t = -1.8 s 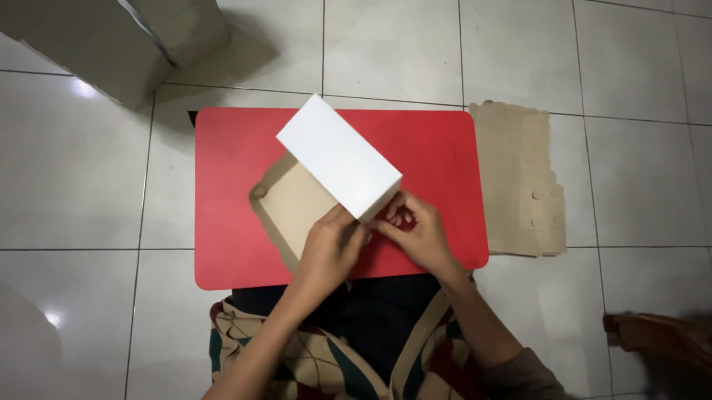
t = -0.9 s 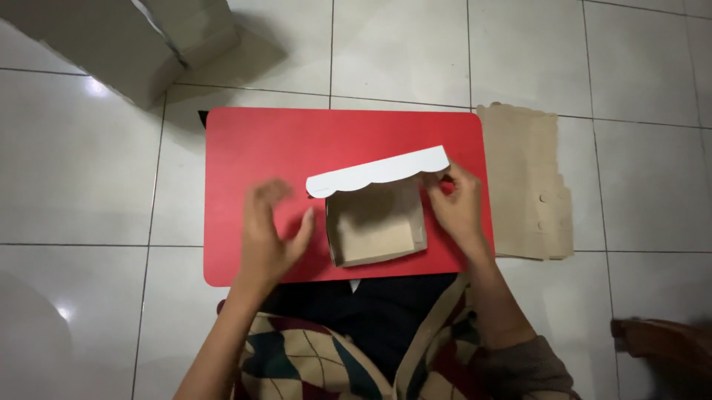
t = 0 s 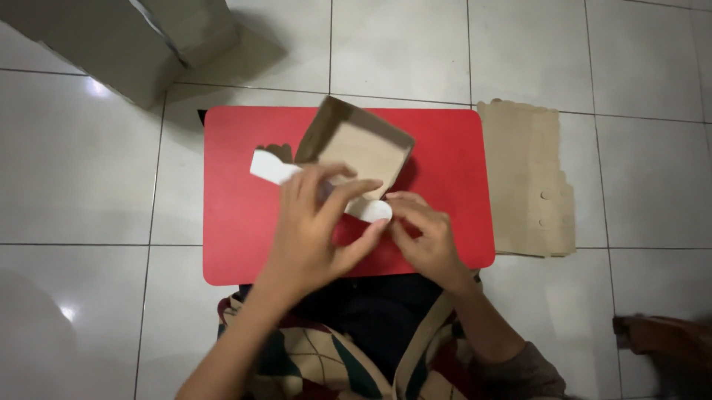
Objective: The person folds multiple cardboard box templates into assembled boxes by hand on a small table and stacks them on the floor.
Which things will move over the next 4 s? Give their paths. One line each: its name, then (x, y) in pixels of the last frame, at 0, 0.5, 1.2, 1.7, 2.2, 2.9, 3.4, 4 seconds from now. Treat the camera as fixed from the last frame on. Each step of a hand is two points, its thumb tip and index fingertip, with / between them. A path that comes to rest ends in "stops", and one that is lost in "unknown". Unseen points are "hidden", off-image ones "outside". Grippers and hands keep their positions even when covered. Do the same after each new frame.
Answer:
white cardboard box: (339, 164) (341, 173) (332, 174) (325, 166) (325, 158) (323, 159) (325, 168) (319, 169)
left hand: (378, 226)/(366, 198) (363, 201)/(348, 215) (365, 216)/(373, 210) (357, 216)/(371, 195) (350, 209)/(362, 195) (355, 226)/(365, 186) (353, 233)/(367, 194) (337, 222)/(359, 204)
right hand: (385, 219)/(381, 211) (375, 231)/(373, 233) (380, 211)/(382, 214) (382, 204)/(382, 201) (379, 200)/(378, 202) (366, 211)/(369, 206) (360, 222)/(364, 207) (352, 225)/(349, 223)

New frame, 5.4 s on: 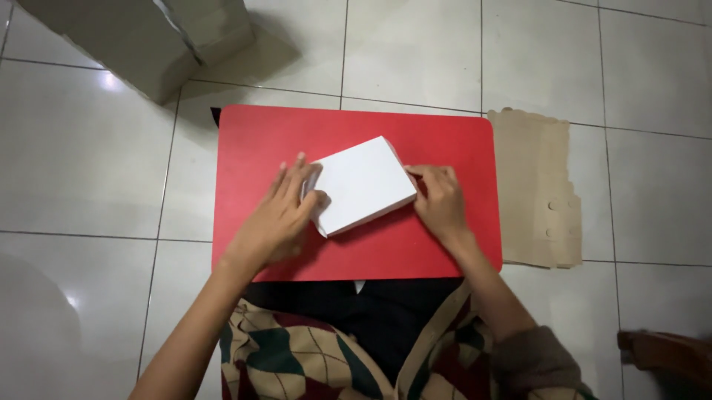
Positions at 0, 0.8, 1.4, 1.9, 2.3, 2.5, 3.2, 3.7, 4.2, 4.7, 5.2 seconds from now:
white cardboard box: (359, 187) (358, 186) (355, 185) (300, 132) (282, 162) (293, 176) (277, 192) (205, 108) stops
white and brown foldable box template: (534, 189) (534, 189) (534, 189) (534, 189) (534, 189) (534, 189) (534, 189) (534, 189) (534, 189) (563, 179) (584, 172)
left hand: (313, 220)/(318, 198) (330, 243)/(353, 189) (367, 227)/(354, 188) (286, 160)/(199, 120) (277, 188)/(221, 158) (290, 202)/(241, 175) (272, 218)/(222, 213) (378, 184)/(332, 143) (535, 249)/(538, 223) (530, 264)/(522, 234) (546, 228)/(540, 226)
right hand: (411, 179)/(407, 172) (403, 207)/(402, 191) (399, 188)/(396, 159) (334, 109)/(326, 94) (308, 146)/(305, 133) (320, 166)/(317, 151) (309, 184)/(314, 167) (568, 212)/(583, 189) (523, 263)/(551, 231) (532, 264)/(539, 236) (602, 235)/(601, 230)

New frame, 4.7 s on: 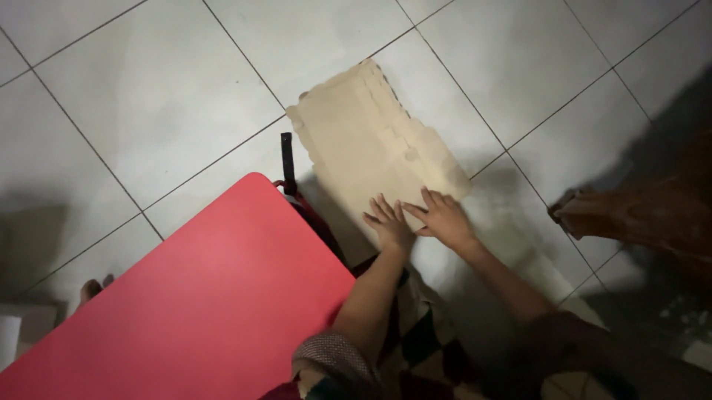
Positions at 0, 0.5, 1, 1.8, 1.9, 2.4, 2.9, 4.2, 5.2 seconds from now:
white and brown foldable box template: (374, 153) (372, 152) outside outside outside (102, 397) outside (139, 381) (146, 374)
left hand: (418, 230)/(395, 203) (406, 191)/(401, 191) outside/(266, 376) outside outside outside outside (177, 359)/(177, 325) (148, 345)/(102, 331)
right hand: (417, 231)/(405, 203) (439, 186)/(438, 180) (365, 372)/(347, 359) (258, 369)/(250, 350) (255, 368)/(245, 334) (291, 361)/(274, 309) (286, 372)/(289, 365) (203, 319)/(179, 303) (177, 308)/(161, 278)

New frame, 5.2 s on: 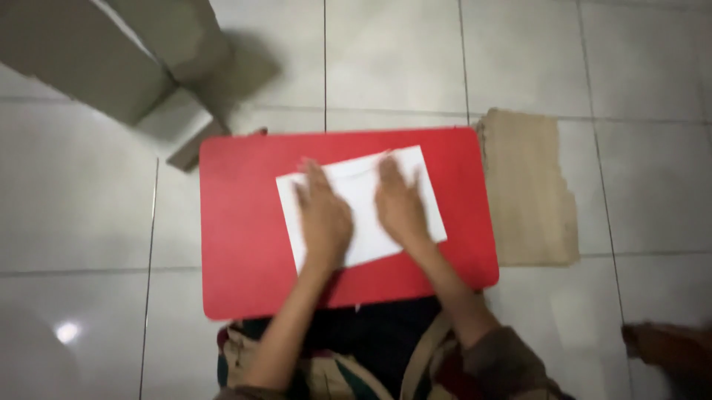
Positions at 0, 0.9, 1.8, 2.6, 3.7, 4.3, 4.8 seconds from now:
white and brown foldable box template: (362, 209) (355, 185) (382, 241) (340, 237) (332, 233) (324, 231) (321, 231)
left hand: (343, 199)/(324, 170) (340, 132)/(348, 132) (426, 227)/(408, 217) (397, 236)/(403, 229) (392, 245)/(395, 230) (387, 242)/(390, 232) (392, 251)/(390, 232)
right hand: (377, 188)/(378, 162) (433, 164)/(452, 134) (447, 205)/(452, 210) (419, 236)/(422, 234) (395, 242)/(403, 246) (391, 241)/(396, 246) (384, 237)/(396, 233)

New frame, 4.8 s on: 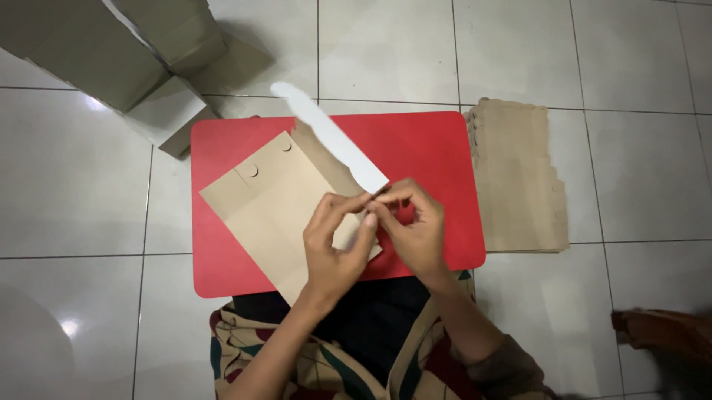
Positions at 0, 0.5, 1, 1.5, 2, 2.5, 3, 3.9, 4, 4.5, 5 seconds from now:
white and brown foldable box template: (304, 193) (322, 185) (317, 192) (280, 196) (281, 189) (285, 187) (290, 177) (297, 179) (296, 180) (294, 188) (295, 187)
left hand: (372, 212)/(371, 193) (336, 263)/(330, 221) (288, 294)/(296, 276) (320, 248)/(336, 237) (327, 233)/(320, 229) (333, 210)/(320, 207) (344, 193)/(324, 195) (345, 206)/(318, 194) (346, 202)/(319, 190) (329, 219)/(334, 205) (329, 221)/(326, 208)
right hand: (367, 202)/(378, 198) (397, 180)/(444, 152) (388, 210)/(411, 188) (343, 236)/(366, 215) (359, 238)/(380, 218) (372, 219)/(375, 212) (362, 204)/(372, 212) (361, 207)/(368, 216) (360, 207)/(366, 216) (352, 206)/(360, 194) (337, 222)/(352, 182)

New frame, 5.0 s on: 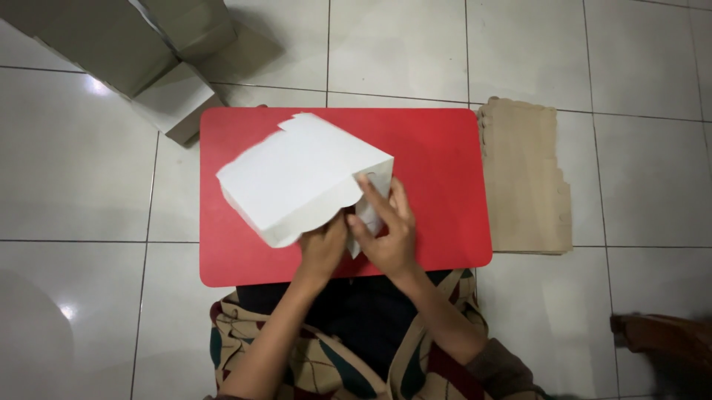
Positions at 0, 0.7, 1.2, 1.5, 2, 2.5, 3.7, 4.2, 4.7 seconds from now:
white and brown foldable box template: (306, 180) (314, 177) (312, 181) (311, 177) (313, 175) (320, 163) (325, 170) (325, 171) (332, 166)
left hand: (338, 215)/(335, 202) (370, 208)/(362, 196) (368, 190)/(348, 177) (359, 193)/(348, 194) (358, 201)/(343, 180) (335, 174)/(333, 151) (355, 197)/(348, 181) (354, 211)/(360, 193) (361, 212)/(369, 200)
right hand: (349, 216)/(365, 177) (360, 214)/(378, 194) (378, 195)/(377, 192) (370, 194)/(371, 193) (367, 200)/(371, 200) (355, 240)/(419, 174) (411, 199)/(417, 164) (397, 205)/(409, 167) (408, 198)/(416, 165)

